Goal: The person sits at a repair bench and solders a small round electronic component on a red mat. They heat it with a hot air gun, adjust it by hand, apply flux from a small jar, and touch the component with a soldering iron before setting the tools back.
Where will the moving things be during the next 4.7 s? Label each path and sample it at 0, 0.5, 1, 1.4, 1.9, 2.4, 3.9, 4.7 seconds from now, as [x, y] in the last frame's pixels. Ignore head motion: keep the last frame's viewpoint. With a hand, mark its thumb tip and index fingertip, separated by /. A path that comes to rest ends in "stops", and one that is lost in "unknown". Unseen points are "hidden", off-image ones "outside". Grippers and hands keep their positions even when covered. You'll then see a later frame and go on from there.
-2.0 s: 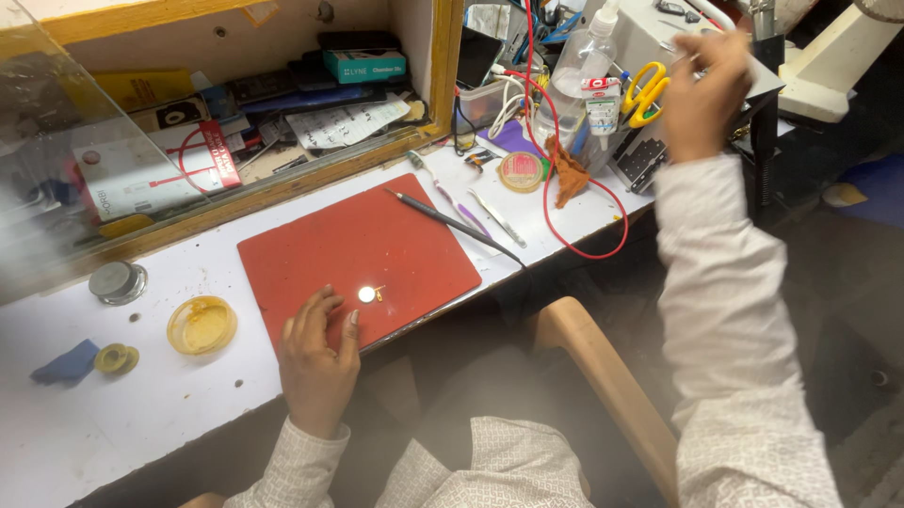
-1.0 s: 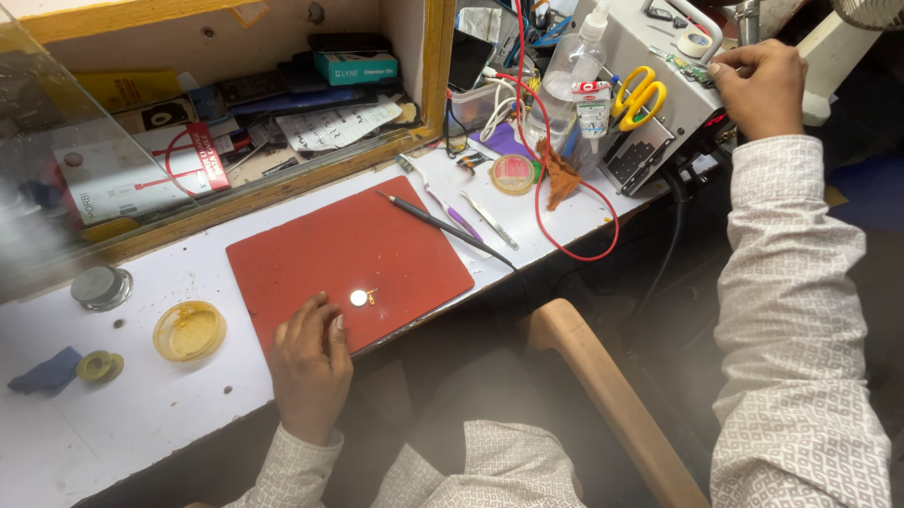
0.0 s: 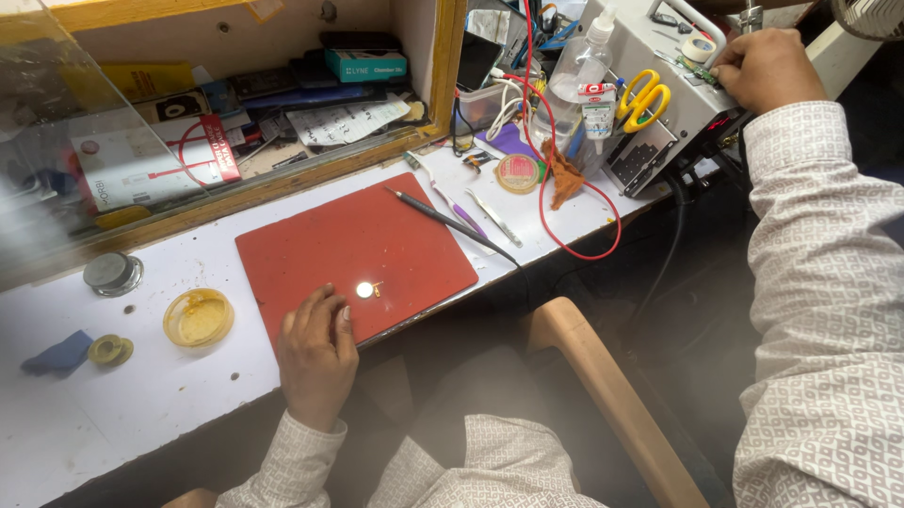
silver scalpel blade: hidden hidden hidden hidden hidden [777, 89] hidden [390, 273]
left hand: [344, 311]/[339, 300] [344, 313]/[340, 302] [344, 314]/[339, 301] [344, 313]/[338, 302] [344, 315]/[339, 303] [345, 314]/[340, 303] [369, 320]/[359, 291] [381, 325]/[372, 290]
right hand: [716, 71]/[722, 62] [715, 71]/[725, 64] [740, 78]/[734, 69] [736, 89]/[735, 84] [742, 83]/[746, 78] [764, 89]/[757, 81] [507, 265]/[505, 267] [402, 277]/[402, 273]

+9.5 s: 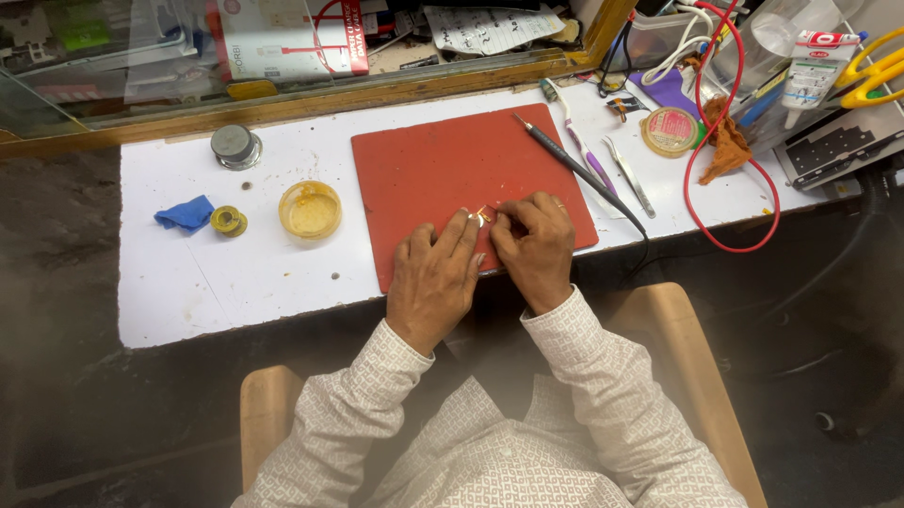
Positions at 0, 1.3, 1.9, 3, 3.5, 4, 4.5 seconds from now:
black soldering iron: [575, 168] [575, 168] [575, 168] [571, 161] [520, 277] [562, 288] [605, 247]
silver scalpel blade: [492, 210] [489, 211] [491, 211] [501, 194] stops
left hand: [477, 256]/[472, 217] [477, 257]/[471, 216] [477, 256]/[472, 217] [478, 259]/[473, 216] [518, 287]/[523, 279] [551, 279]/[575, 298] [488, 245]/[476, 225]
right hand: [505, 214]/[503, 209] [499, 214]/[500, 211] [500, 214]/[501, 211] [570, 163]/[580, 155] [525, 289]/[528, 270] [545, 359]/[567, 286] [584, 244]/[576, 219]

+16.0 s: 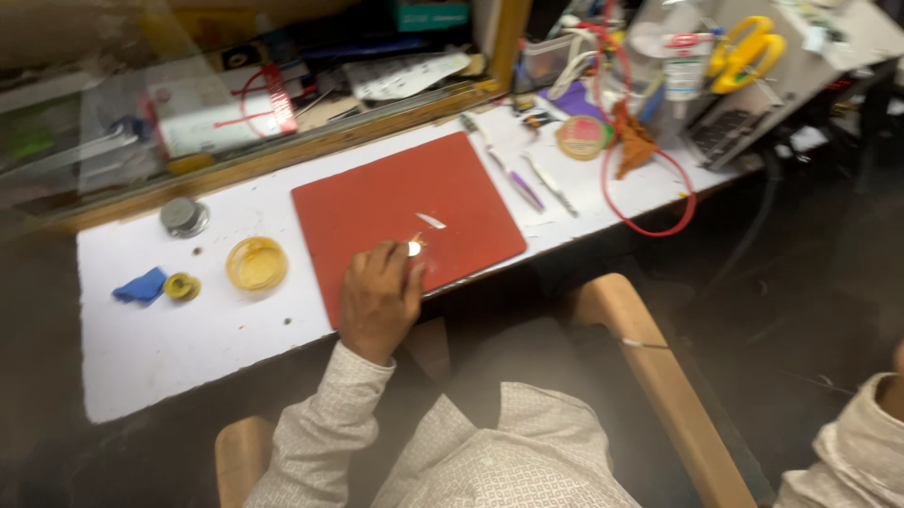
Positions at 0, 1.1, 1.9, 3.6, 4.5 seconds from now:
small round silver component: [412, 248] [409, 249] [408, 248] [418, 250] [356, 231]
left hand: [418, 268]/[405, 245] [411, 265]/[403, 243] [409, 265]/[401, 245] [422, 251]/[406, 251] [405, 234]/[396, 232]
right hand: [862, 250]/[862, 242] outside outside [723, 194]/[725, 181] [426, 239]/[436, 238]

